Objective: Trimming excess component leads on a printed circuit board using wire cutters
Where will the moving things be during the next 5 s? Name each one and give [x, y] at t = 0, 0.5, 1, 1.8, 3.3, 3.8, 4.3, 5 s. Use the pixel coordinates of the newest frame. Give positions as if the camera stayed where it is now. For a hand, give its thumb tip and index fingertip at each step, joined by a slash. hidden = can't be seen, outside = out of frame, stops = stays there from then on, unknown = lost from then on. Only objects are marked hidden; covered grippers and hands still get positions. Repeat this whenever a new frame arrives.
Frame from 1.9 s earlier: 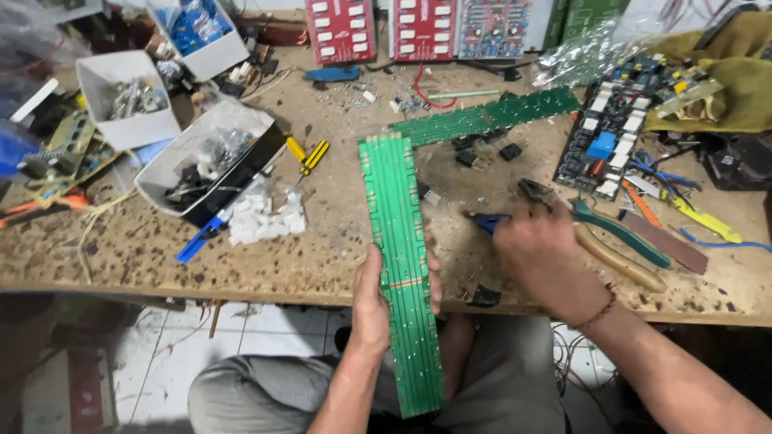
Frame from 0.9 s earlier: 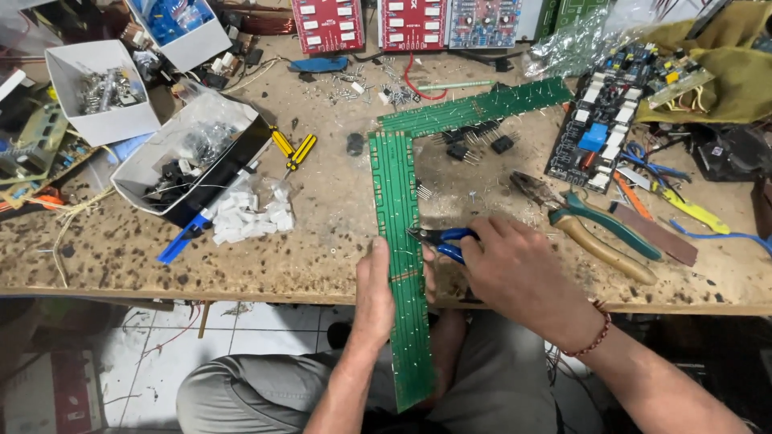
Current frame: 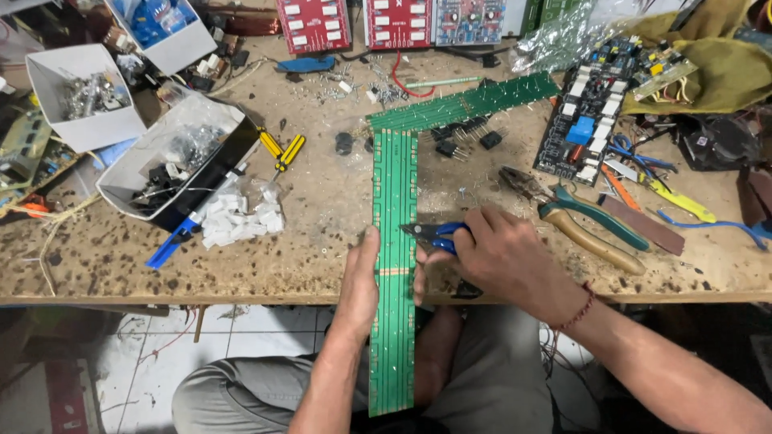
long green circuit board with white resistors: [394, 270] [390, 269] [397, 269] [402, 271] [409, 310] hidden hidden [266, 315]
blue-handled wire cutters: [442, 236] [456, 216] [438, 231] [446, 230] hidden hidden hidden [341, 277]
left hand: [367, 227]/[425, 257] [366, 223]/[416, 238] [373, 225]/[424, 251] [349, 239]/[395, 257] [386, 276]/[420, 290] unknown
right hand: [449, 238]/[475, 248] [462, 230]/[478, 227] [454, 233]/[469, 233] [465, 234]/[475, 239] [377, 226]/[385, 215] [224, 346]/[201, 339] [225, 352]/[174, 323] [349, 253]/[363, 263]

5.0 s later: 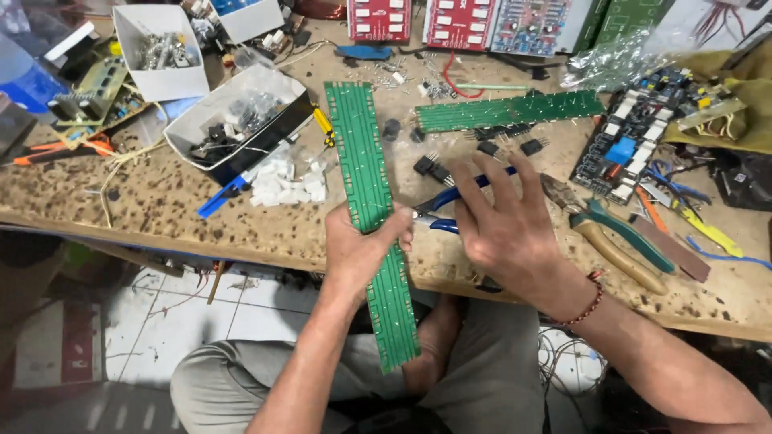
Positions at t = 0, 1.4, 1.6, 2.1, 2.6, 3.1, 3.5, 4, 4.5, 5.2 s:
long green circuit board with white resistors: [373, 227] [457, 235] [460, 228] [460, 229] [469, 233] [454, 242] [462, 242] [465, 240] [474, 242] [477, 241]
blue-handled wire cutters: [449, 210] [499, 226] [499, 216] [520, 221] [497, 222] [508, 232] [501, 235] [503, 225] [508, 230] [511, 230]
left hand: [409, 210]/[405, 215] [419, 214]/[484, 222] [426, 207]/[477, 197] [439, 204]/[486, 218] [454, 209]/[477, 202] [418, 209]/[483, 222] [431, 212]/[493, 220] [441, 206]/[494, 219] [451, 203]/[500, 232] [454, 202]/[496, 239]
right hand: [463, 190]/[470, 203] [476, 234]/[478, 231] [477, 222]/[475, 217] [488, 222]/[491, 226] [483, 222]/[485, 223] [513, 234]/[535, 239] [503, 234]/[529, 243] [510, 222]/[531, 235] [525, 229]/[536, 241] [529, 233]/[540, 246]

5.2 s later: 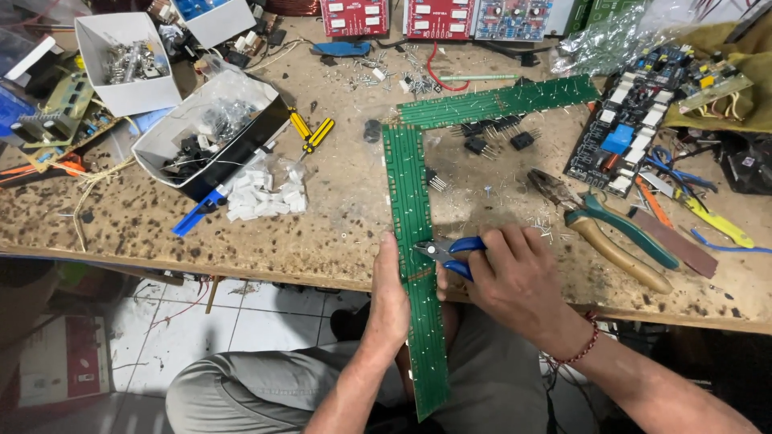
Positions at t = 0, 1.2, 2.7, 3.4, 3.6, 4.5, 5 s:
long green circuit board with white resistors: [417, 272] [418, 260] [421, 265] [423, 263] [424, 256] [384, 246] [301, 256]
blue-handled wire cutters: [452, 253] [459, 240] [449, 243] [450, 241] [460, 235] [500, 213] [479, 226]
left hand: [386, 235]/[438, 266] [382, 217]/[436, 243] [380, 216]/[438, 236] [385, 211]/[439, 238] [382, 204]/[434, 229] [337, 215]/[409, 186] [295, 230]/[321, 217]
right hand: [470, 253]/[483, 266] [468, 246]/[478, 248] [475, 238]/[483, 250] [474, 238]/[481, 248] [454, 244]/[472, 257] [517, 226]/[526, 222] [483, 225]/[504, 222]

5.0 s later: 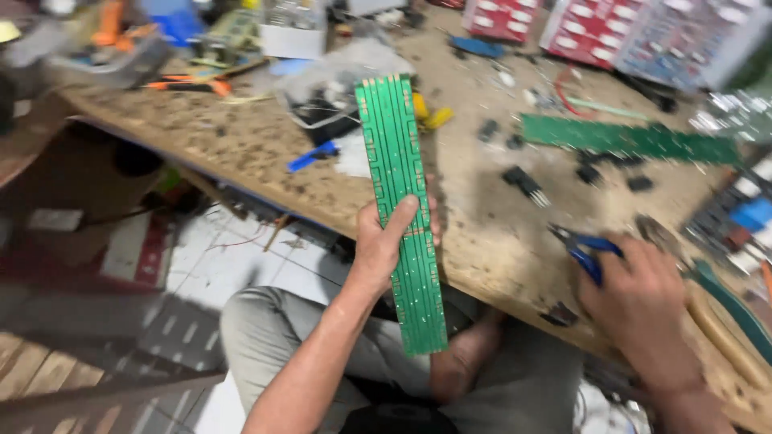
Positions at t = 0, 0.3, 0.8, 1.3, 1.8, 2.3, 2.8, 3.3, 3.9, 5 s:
long green circuit board with white resistors: [404, 223] [330, 230] [295, 254] [305, 270] [363, 272] [385, 257] [344, 278] [358, 272] [356, 277] [369, 268]
left hand: [411, 197]/[430, 194] [345, 226]/[362, 214] [316, 261]/[330, 253] [331, 277]/[343, 245] [308, 253]/[384, 222] [372, 264]/[364, 223] [307, 252]/[354, 223] [327, 262]/[362, 227] [337, 273]/[362, 255] [343, 267]/[375, 258]
right hand: [577, 254]/[601, 258] [561, 256]/[604, 249] [559, 257]/[601, 255] [596, 248]/[620, 257] [393, 359]/[385, 340] [410, 341]/[415, 325] [399, 360]/[395, 337] [406, 356]/[401, 333] [406, 361]/[407, 336] [411, 357]/[407, 333]

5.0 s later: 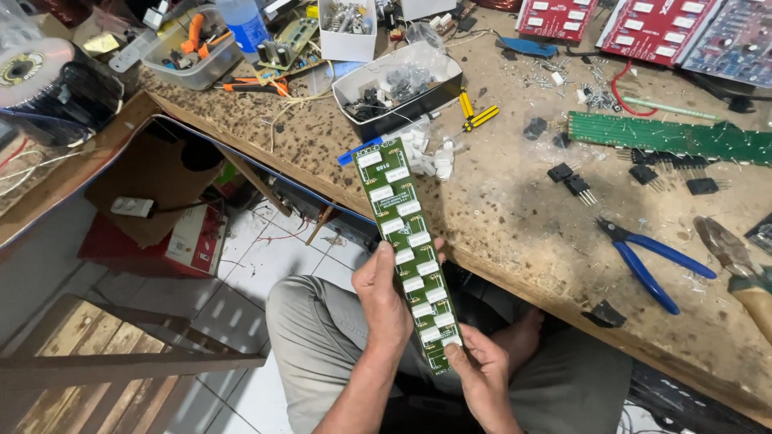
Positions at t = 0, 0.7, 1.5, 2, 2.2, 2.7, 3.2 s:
long green circuit board with white resistors: [411, 256] [409, 253] [419, 249] [427, 249] [432, 247] [440, 249] [437, 251]
left hand: [389, 249]/[419, 243] [388, 246]/[397, 250] [400, 250]/[403, 235] [412, 256]/[404, 238] [427, 263]/[413, 237] [434, 267]/[422, 242] [430, 270]/[417, 246]

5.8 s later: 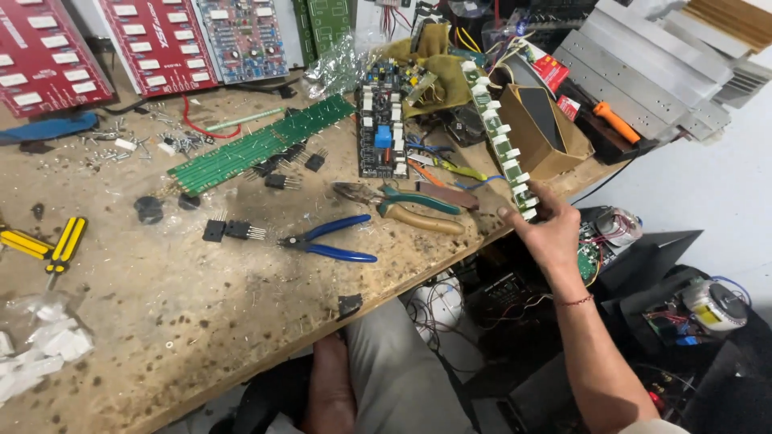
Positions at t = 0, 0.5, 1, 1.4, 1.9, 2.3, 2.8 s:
long green circuit board with white resistors: [499, 142] [488, 143] [435, 118] [178, 199] outside outside outside
right hand: [501, 211]/[529, 183] [486, 205]/[522, 174] [450, 181]/[477, 141] [286, 261]/[253, 208] outside outside outside

